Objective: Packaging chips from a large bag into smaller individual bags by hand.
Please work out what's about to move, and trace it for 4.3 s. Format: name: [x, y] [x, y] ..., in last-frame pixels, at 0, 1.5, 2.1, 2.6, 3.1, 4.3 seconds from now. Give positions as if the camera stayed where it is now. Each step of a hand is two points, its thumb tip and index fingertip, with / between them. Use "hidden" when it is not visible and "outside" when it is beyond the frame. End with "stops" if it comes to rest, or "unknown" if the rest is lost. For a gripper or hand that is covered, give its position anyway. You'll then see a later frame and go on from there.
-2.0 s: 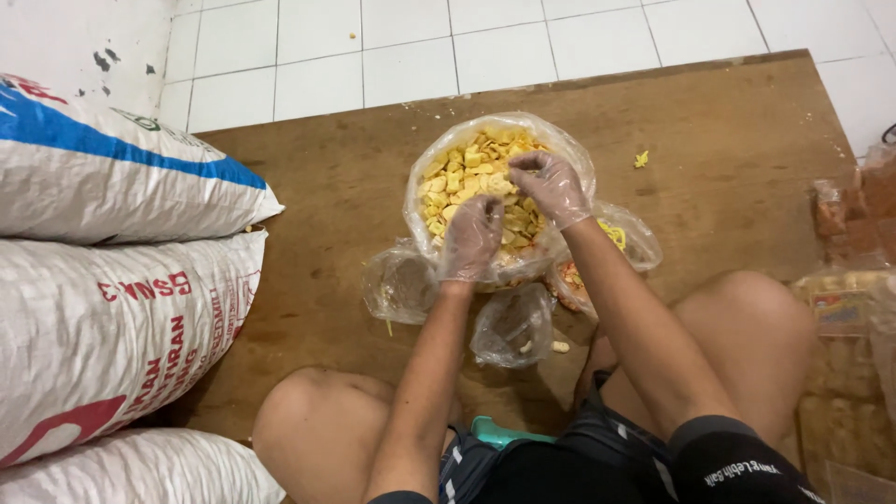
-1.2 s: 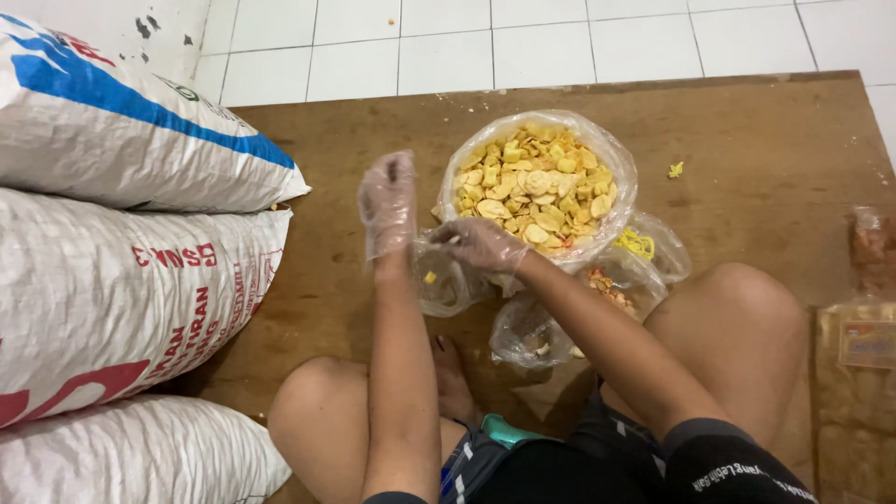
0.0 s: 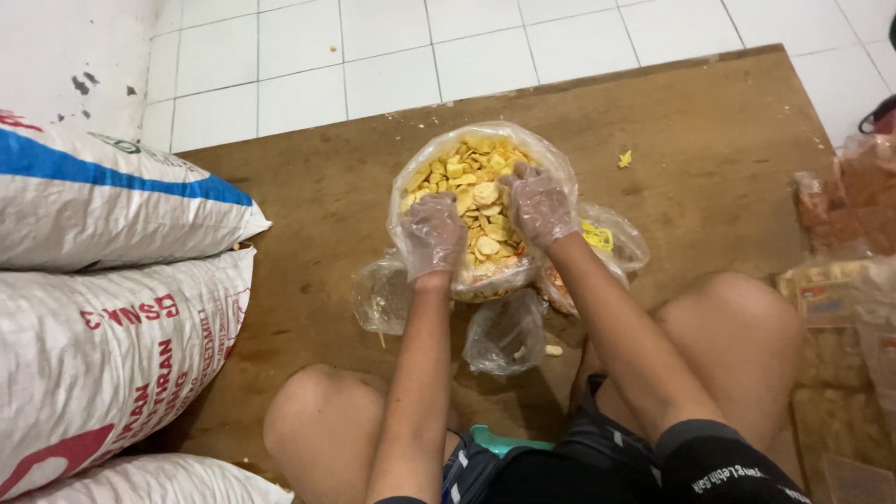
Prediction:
left hand: [423, 209]/[415, 199] [366, 218]/[374, 223] [429, 205]/[429, 208] [486, 211]/[481, 194] [429, 213]/[430, 195] [479, 201]/[474, 198]
right hand: [508, 194]/[506, 176] [394, 318]/[397, 305] [460, 230]/[452, 221] [541, 206]/[531, 191] [517, 193]/[522, 202] [528, 194]/[530, 190]

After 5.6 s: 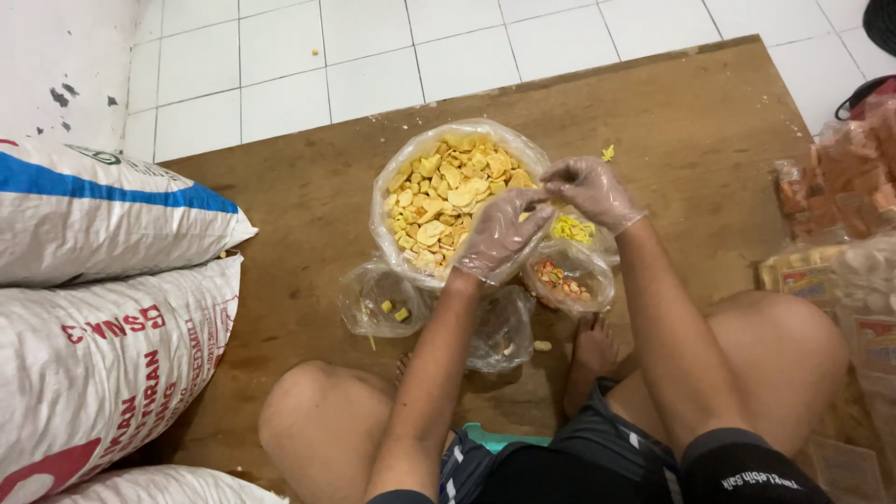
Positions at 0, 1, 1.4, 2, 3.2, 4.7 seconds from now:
left hand: [549, 208]/[550, 200] [462, 209]/[454, 201] [478, 214]/[471, 211] [451, 201]/[453, 188] [456, 179]/[455, 179] [384, 193]/[383, 188]
right hand: [549, 186]/[546, 173] [524, 187]/[518, 175] [489, 202]/[488, 178] [487, 190]/[491, 175] [499, 198]/[498, 181] [428, 232]/[420, 218]

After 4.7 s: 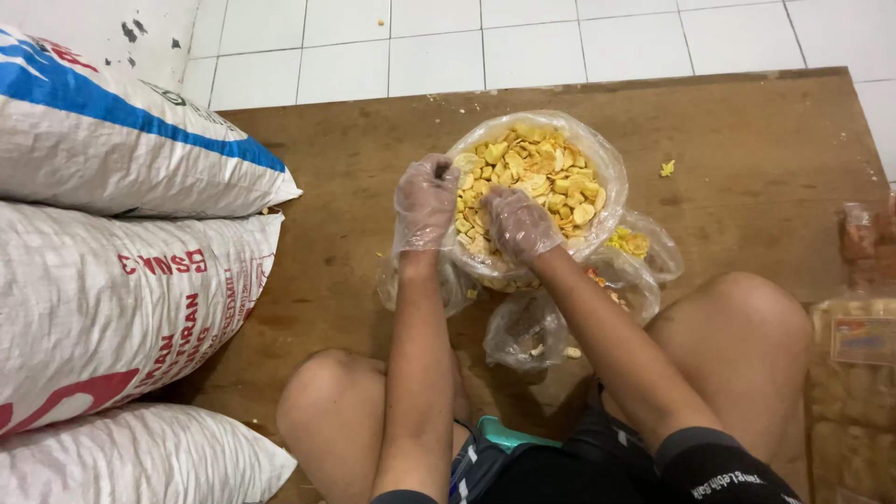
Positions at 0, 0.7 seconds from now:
left hand: [458, 176]/[458, 170] [499, 173]/[497, 168]
right hand: [485, 222]/[478, 207] [530, 185]/[527, 182]

